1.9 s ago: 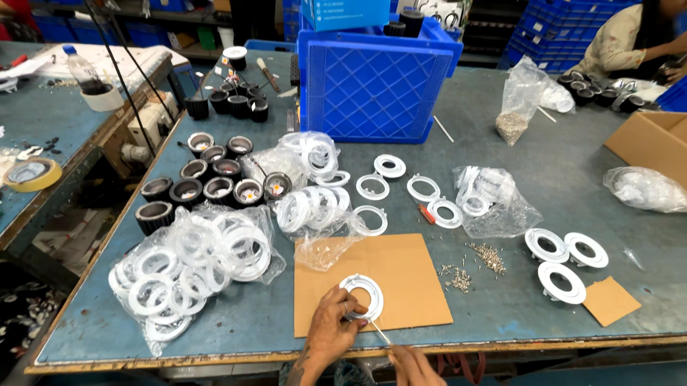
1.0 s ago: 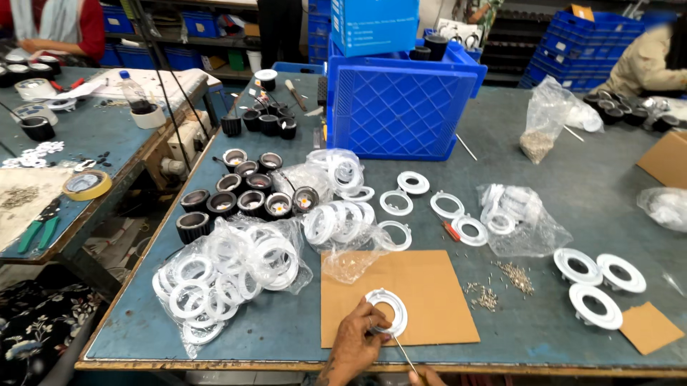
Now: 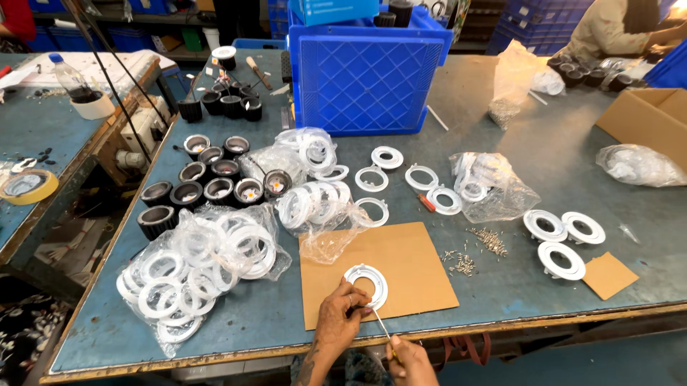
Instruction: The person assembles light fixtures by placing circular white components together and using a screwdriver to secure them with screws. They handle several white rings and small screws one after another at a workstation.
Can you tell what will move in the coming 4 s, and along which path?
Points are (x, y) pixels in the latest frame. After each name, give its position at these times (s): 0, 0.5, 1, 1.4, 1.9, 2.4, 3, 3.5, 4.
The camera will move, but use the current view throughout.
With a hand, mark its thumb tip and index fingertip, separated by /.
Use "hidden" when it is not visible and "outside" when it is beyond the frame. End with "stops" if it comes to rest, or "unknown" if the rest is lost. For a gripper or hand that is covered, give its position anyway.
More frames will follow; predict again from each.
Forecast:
yellow-handled screwdriver: (390, 340) (392, 343) (454, 273) (450, 273) (445, 275) (440, 278) (433, 308) (394, 322) (393, 323)
left hand: (367, 310)/(369, 301) (368, 307)/(367, 295) (386, 307)/(355, 268) (363, 297)/(368, 260) (367, 301)/(371, 271) (360, 297)/(373, 262) (373, 301)/(370, 289) stops
right hand: (397, 339)/(392, 357) (397, 331)/(392, 335) (458, 273)/(445, 272) (452, 281)/(442, 278) (446, 279)/(437, 278) (443, 281)/(437, 278) (428, 304)/(428, 292) (401, 340)/(397, 319) (398, 339)/(395, 315)

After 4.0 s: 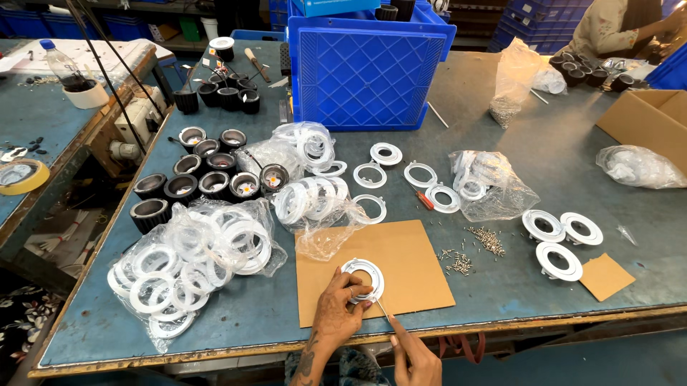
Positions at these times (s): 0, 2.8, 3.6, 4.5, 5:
yellow-handled screwdriver: (391, 323) (376, 321) (396, 340) stops
right hand: (396, 339)/(393, 315) (383, 312)/(387, 304) (401, 335)/(391, 329) (393, 342)/(398, 334) (398, 342)/(402, 323)

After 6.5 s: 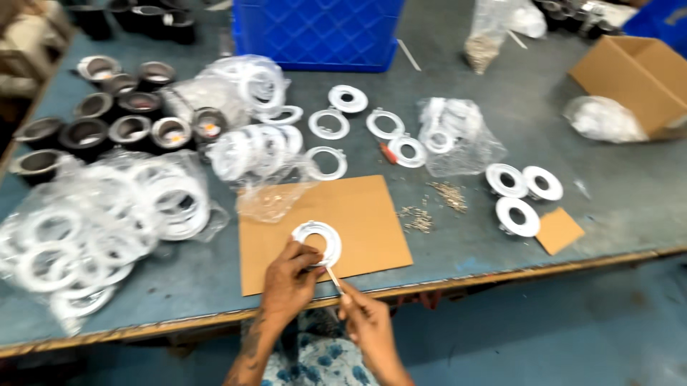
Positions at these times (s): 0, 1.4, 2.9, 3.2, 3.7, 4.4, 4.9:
white ring fixture assembly: (317, 244) (315, 244) (316, 244) (317, 245) (315, 246) (297, 281) (308, 259)
yellow-handled screwdriver: (342, 293) (347, 287) (347, 291) (347, 294) (403, 263) (401, 249) (400, 250)
left hand: (321, 270)/(319, 259) (322, 267)/(323, 257) (322, 266)/(322, 253) (322, 268)/(322, 256) (334, 265)/(289, 224) (325, 283)/(291, 233) (319, 239)/(315, 215)
right hand: (343, 301)/(338, 282) (349, 295)/(342, 276) (349, 291)/(339, 274) (348, 301)/(342, 278) (394, 264)/(401, 243) (393, 250)/(398, 237) (392, 252)/(396, 241)

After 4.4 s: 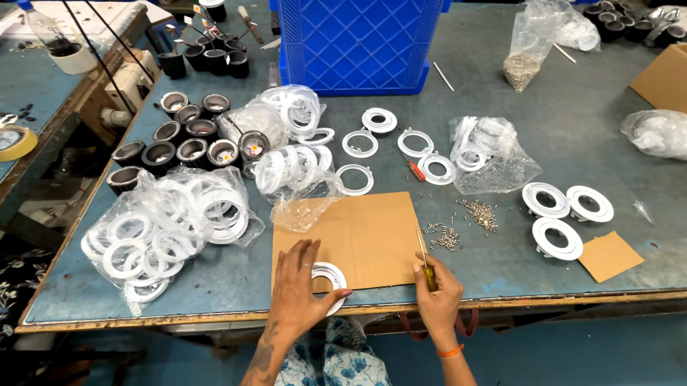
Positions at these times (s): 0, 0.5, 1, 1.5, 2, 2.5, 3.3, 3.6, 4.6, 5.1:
white ring fixture assembly: (322, 287) (334, 269) (331, 267) (298, 257) (279, 254) (278, 253) (303, 268) (323, 287) (489, 264) (617, 179)
yellow-handled screwdriver: (425, 264) (425, 265) (424, 265) (428, 266) (428, 265) (424, 263) (419, 268) (388, 300) (546, 223) (608, 192)
left hand: (348, 292)/(318, 242) (345, 250)/(342, 227) (348, 290)/(328, 244) (286, 254)/(300, 235) (255, 247)/(294, 239) (257, 245)/(299, 238) (282, 260)/(311, 254) (316, 300)/(316, 256) (359, 253)/(359, 232) (368, 262)/(368, 253)
right hand: (417, 265)/(422, 252) (416, 266)/(420, 255) (417, 267)/(419, 253) (420, 268)/(425, 255) (419, 268)/(425, 256) (415, 265)/(418, 254) (410, 266)/(414, 261) (370, 292)/(375, 283) (481, 297)/(484, 274) (597, 196)/(604, 184)

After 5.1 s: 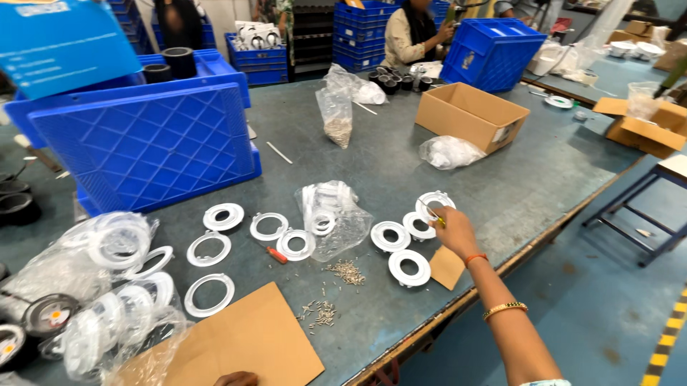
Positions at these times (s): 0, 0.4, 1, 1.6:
white ring fixture assembly: (435, 207) (423, 217) (421, 235) (421, 235)
yellow-handled screwdriver: (436, 217) (427, 224) (321, 320) (285, 355)
left hand: (266, 374)/(262, 364) (261, 381)/(260, 375) outside outside
right hand: (430, 222)/(432, 211) (421, 229)/(423, 217) (320, 325)/(309, 311) (285, 360)/(283, 347)

